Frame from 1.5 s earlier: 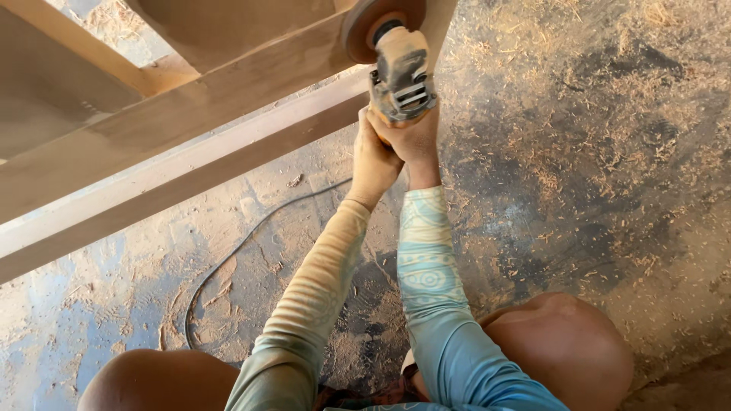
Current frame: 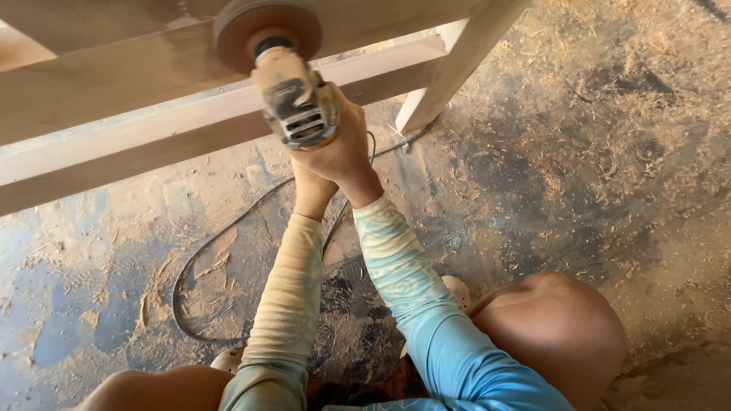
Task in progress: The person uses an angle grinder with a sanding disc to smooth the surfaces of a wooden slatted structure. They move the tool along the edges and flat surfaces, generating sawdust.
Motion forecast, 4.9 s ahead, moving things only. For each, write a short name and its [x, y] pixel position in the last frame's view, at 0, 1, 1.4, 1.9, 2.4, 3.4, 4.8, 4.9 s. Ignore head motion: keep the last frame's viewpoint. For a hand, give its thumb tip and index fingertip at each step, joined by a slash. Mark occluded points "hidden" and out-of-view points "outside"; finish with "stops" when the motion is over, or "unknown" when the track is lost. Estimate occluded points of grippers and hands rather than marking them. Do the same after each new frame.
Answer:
orange and black angle grinder with sanding disc: [291, 94] [453, 58] [382, 85] [337, 104] [447, 71] [346, 97] [247, 125] [207, 145]
left hand: [352, 134]/[338, 110] [434, 126]/[414, 94] [382, 135]/[354, 101] [370, 142]/[357, 118] [446, 122]/[428, 95] [355, 144]/[333, 115] [301, 158]/[281, 134] [281, 163]/[257, 139]
right hand: [280, 134]/[299, 99] [409, 93]/[426, 64] [347, 116]/[365, 85] [325, 130]/[344, 94] [418, 100]/[440, 71] [312, 129]/[333, 98] [229, 155]/[244, 127] [203, 172]/[219, 142]

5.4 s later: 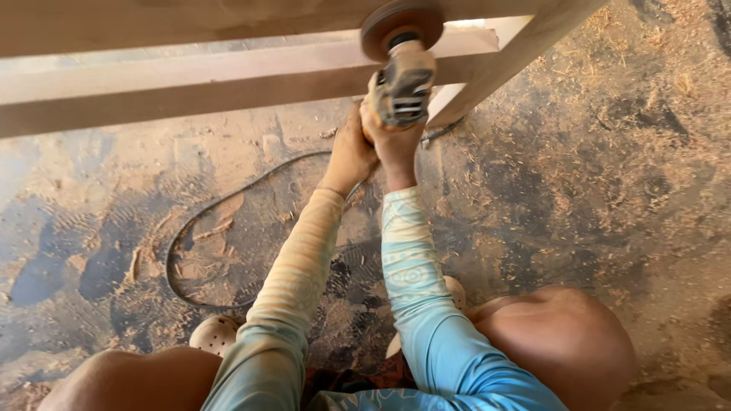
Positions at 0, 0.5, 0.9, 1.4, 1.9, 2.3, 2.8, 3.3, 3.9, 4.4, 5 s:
orange and black angle grinder with sanding disc: [405, 82] [318, 89] [239, 90] [368, 57] [165, 79] [316, 68] [323, 76] [167, 104] [313, 100] [401, 92] [204, 100]
left hand: [385, 139]/[367, 106] [346, 137]/[331, 119] [305, 124]/[273, 100] [367, 124]/[343, 105] [270, 136]/[238, 104] [339, 128]/[322, 107] [321, 135]/[303, 112] [257, 146]/[229, 121] [351, 146]/[334, 125] [392, 142]/[371, 123] [260, 149]/[240, 124]
right hand: [365, 110]/[389, 84] [282, 115]/[303, 89] [222, 124]/[244, 96] [325, 97]/[355, 69] [153, 122]/[176, 85] [283, 107]/[303, 77] [273, 114]/[290, 89] [146, 145]/[167, 112] [287, 129]/[305, 105] [361, 120]/[383, 92] [169, 137]/[173, 106]

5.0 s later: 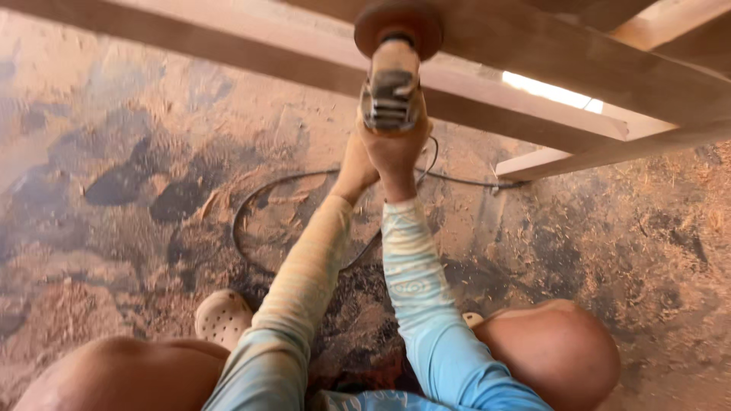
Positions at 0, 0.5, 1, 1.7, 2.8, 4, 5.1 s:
orange and black angle grinder with sanding disc: [392, 86] [328, 68] [491, 104] [383, 46] [375, 38] outside [458, 157]
left hand: [403, 142]/[393, 114] [365, 132]/[355, 100] [453, 152]/[442, 124] [385, 115]/[376, 87] [376, 114]/[369, 89] [185, 63]/[176, 30] [425, 212]/[431, 170]
right hand: [360, 106]/[385, 84] [307, 88]/[336, 70] [439, 119]/[467, 104] [337, 72]/[374, 43] [326, 74]/[357, 53] [48, 13]/outside [415, 155]/[440, 138]

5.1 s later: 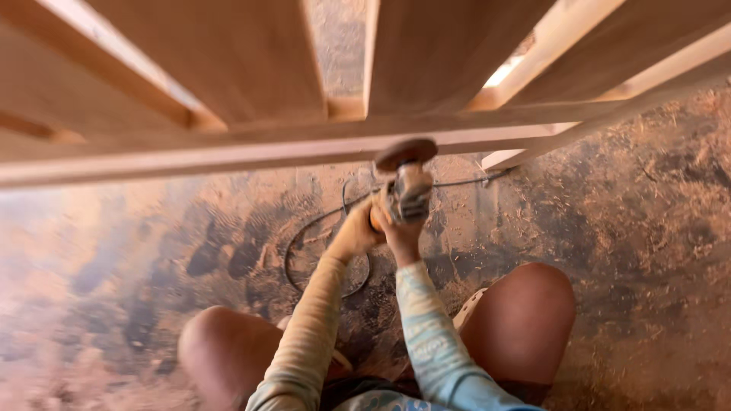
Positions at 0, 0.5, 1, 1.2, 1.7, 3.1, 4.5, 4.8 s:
orange and black angle grinder with sanding disc: [407, 192] [457, 282] [282, 298] [163, 320] outside outside outside outside
left hand: [395, 235]/[393, 203] [395, 375]/[367, 330] outside/[199, 346] outside outside outside outside outside
right hand: [374, 201]/[388, 185] [429, 283]/[444, 278] [288, 281]/[308, 278] [171, 294]/[193, 293] outside outside outside outside

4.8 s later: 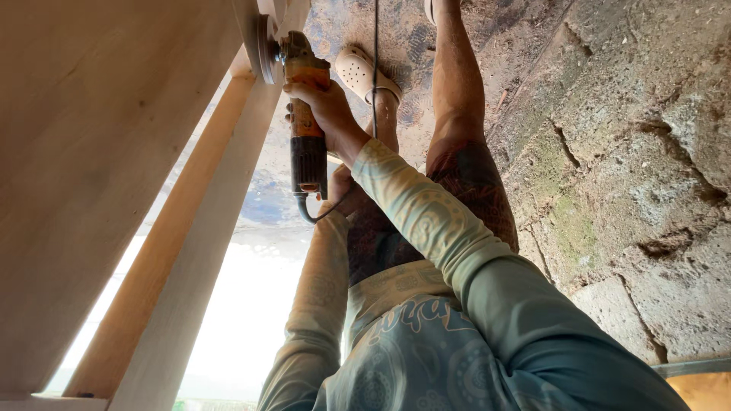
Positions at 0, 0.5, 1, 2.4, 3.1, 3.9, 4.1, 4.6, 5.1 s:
orange and black angle grinder with sanding disc: [305, 105] [297, 101] [290, 86] [280, 35] outside outside outside outside outside
left hand: [359, 166]/[368, 157] [353, 160]/[366, 156] [353, 155]/[359, 145] [338, 126]/[354, 120] [336, 113]/[371, 103] [337, 39]/[358, 44] outside outside [341, 20]/[364, 18]
right hand: [287, 89]/[291, 84] [277, 84]/[281, 82] [271, 70]/[277, 66] [254, 7]/outside outside outside outside outside outside

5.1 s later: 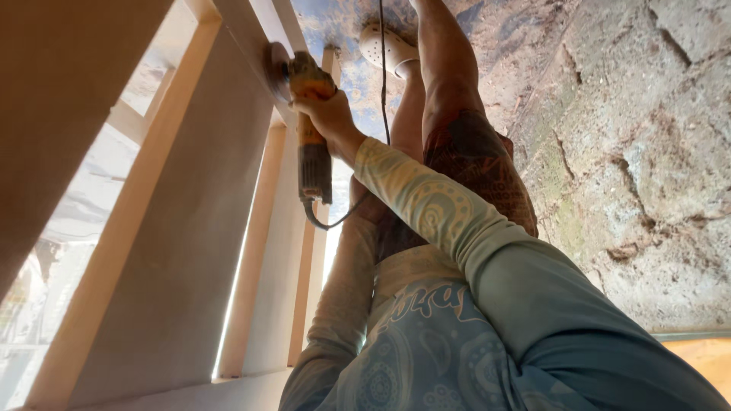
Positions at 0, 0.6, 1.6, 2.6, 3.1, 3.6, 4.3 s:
orange and black angle grinder with sanding disc: [311, 120] [270, 17] outside outside [252, 16] outside outside
left hand: [370, 161]/[383, 157] [361, 109]/[376, 101] [347, 97]/[364, 86] [344, 74]/[368, 66] [346, 103]/[368, 98] outside outside
right hand: [292, 103]/[299, 97] outside outside outside outside outside outside

